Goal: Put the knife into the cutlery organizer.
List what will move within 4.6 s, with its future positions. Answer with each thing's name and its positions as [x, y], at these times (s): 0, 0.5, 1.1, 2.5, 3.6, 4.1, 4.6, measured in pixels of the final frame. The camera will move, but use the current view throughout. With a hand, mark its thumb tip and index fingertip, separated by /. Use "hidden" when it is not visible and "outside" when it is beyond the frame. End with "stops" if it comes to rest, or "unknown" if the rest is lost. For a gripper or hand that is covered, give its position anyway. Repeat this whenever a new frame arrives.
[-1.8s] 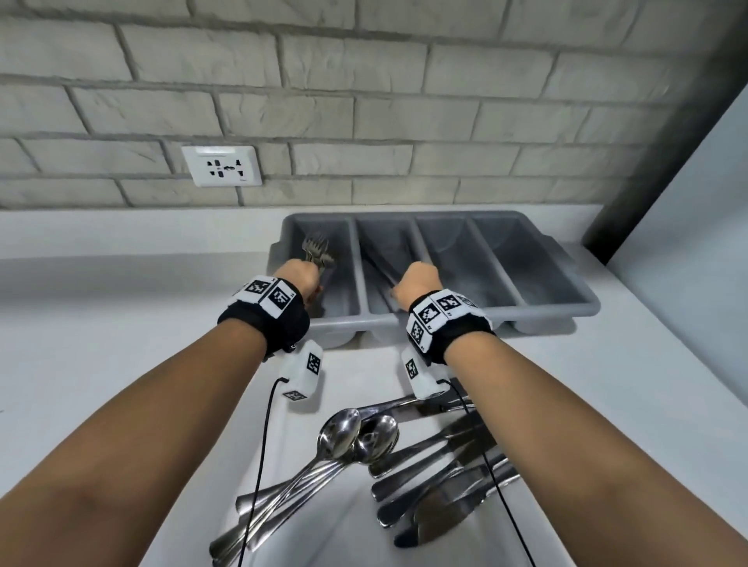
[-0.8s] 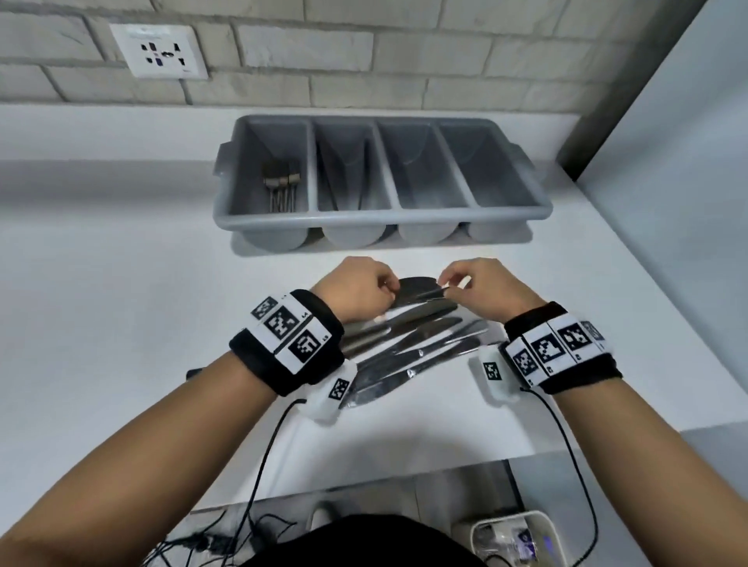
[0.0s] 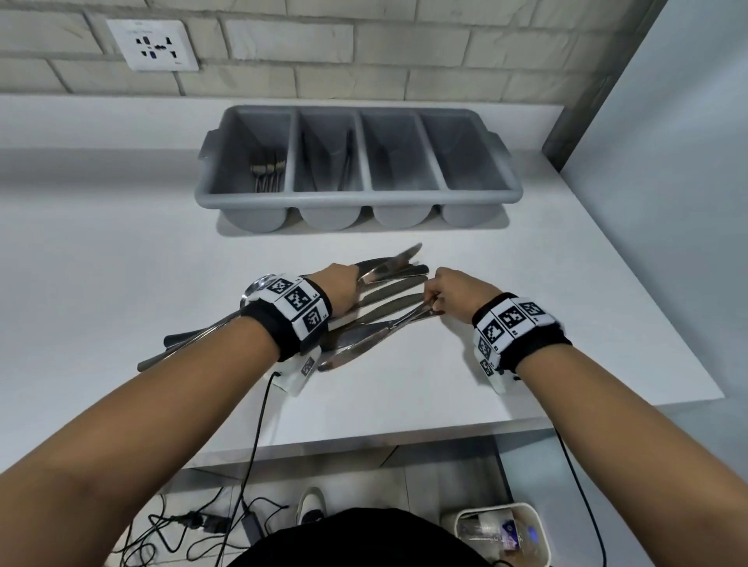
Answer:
bunch of steel table knives: [376, 302] [349, 241] [316, 256] [309, 245] [272, 249] [347, 255] [317, 251]
left hand: [357, 290]/[350, 287] [370, 227]/[373, 256] [317, 267]/[332, 272] [309, 251]/[316, 267] [287, 256]/[285, 267] [355, 264]/[355, 280] [330, 252]/[328, 267]
right hand: [439, 305]/[427, 305] [453, 267]/[455, 280] [435, 320]/[419, 323] [400, 307]/[391, 305] [394, 305]/[384, 292] [383, 237]/[377, 243] [404, 251]/[403, 231]

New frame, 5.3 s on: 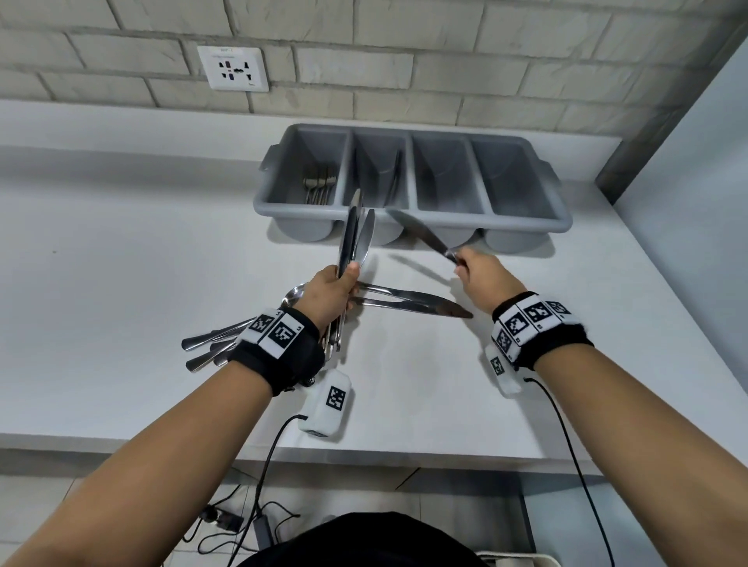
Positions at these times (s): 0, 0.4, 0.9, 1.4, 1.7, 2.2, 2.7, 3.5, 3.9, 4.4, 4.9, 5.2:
bunch of steel table knives: [347, 263] [369, 264] [348, 262] [374, 247] [351, 231] [384, 219] [401, 232] [410, 198] [405, 201] [413, 226] [427, 217] [415, 206]
left hand: [356, 259]/[356, 281] [385, 256]/[385, 276] [367, 254]/[359, 263] [395, 252]/[388, 253] [371, 230]/[368, 238] [408, 229]/[402, 228] [422, 245]/[415, 244] [425, 196]/[429, 200] [421, 194]/[429, 201] [433, 223]/[438, 232] [449, 219]/[448, 234] [448, 202]/[442, 214]
right hand: [459, 265]/[456, 264] [394, 292]/[394, 292] [439, 328]/[438, 322] [443, 219]/[454, 188] [425, 304]/[420, 289] [438, 212]/[431, 211] [431, 205]/[436, 191] [404, 303]/[415, 265] [427, 291]/[423, 271] [429, 302]/[435, 288] [427, 278]/[426, 278] [417, 273]/[423, 270]

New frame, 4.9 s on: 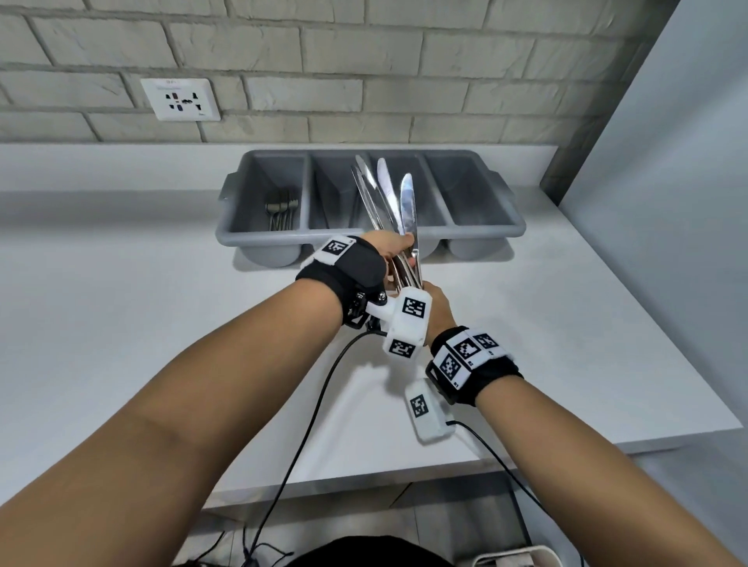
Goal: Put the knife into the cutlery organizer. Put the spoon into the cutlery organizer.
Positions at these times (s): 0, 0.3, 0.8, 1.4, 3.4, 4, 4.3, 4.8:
bunch of steel table knives: [394, 234] [382, 225] [342, 227] [362, 194] [400, 216] [395, 208] stops
bunch of steel spoons: [190, 387] [190, 387] [190, 387] [190, 387] [190, 387] [190, 387] [212, 360] [213, 350]
left hand: [415, 234]/[416, 248] [412, 218]/[408, 231] [350, 214]/[346, 216] [379, 185]/[377, 191] [400, 193]/[400, 190] [271, 292]/[271, 298] [241, 360]/[236, 365] [258, 333]/[259, 337]
right hand: [401, 292]/[399, 293] [390, 289]/[396, 286] [377, 257]/[365, 278] [369, 215]/[356, 246] [407, 206]/[406, 213] [327, 302]/[325, 291] [307, 329]/[311, 333] [338, 325]/[324, 321]

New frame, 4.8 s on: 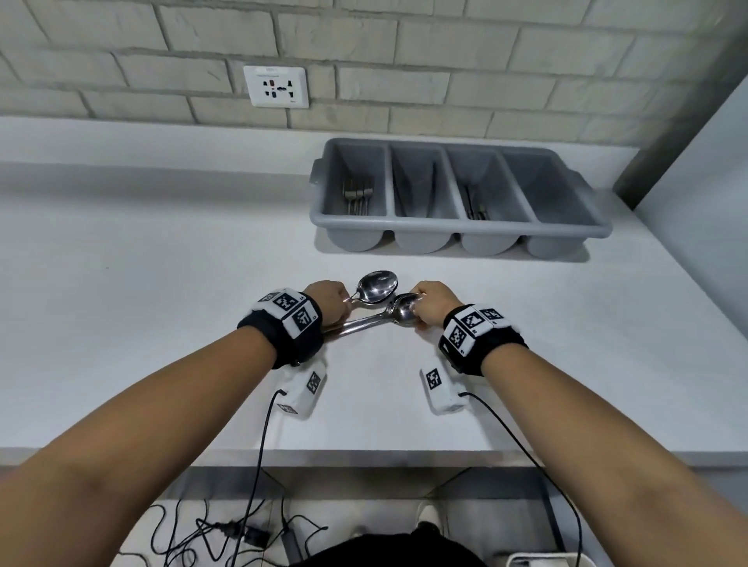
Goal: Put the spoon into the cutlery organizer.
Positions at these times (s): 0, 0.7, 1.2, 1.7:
bunch of steel spoons: [356, 316] [461, 265] [523, 250] [553, 195]
left hand: [347, 311]/[345, 314] [445, 263]/[450, 269] [523, 258]/[523, 253] [535, 200]/[552, 198]
right hand: [420, 310]/[407, 305] [480, 247]/[479, 245] [528, 216]/[532, 217] [536, 229]/[526, 237]

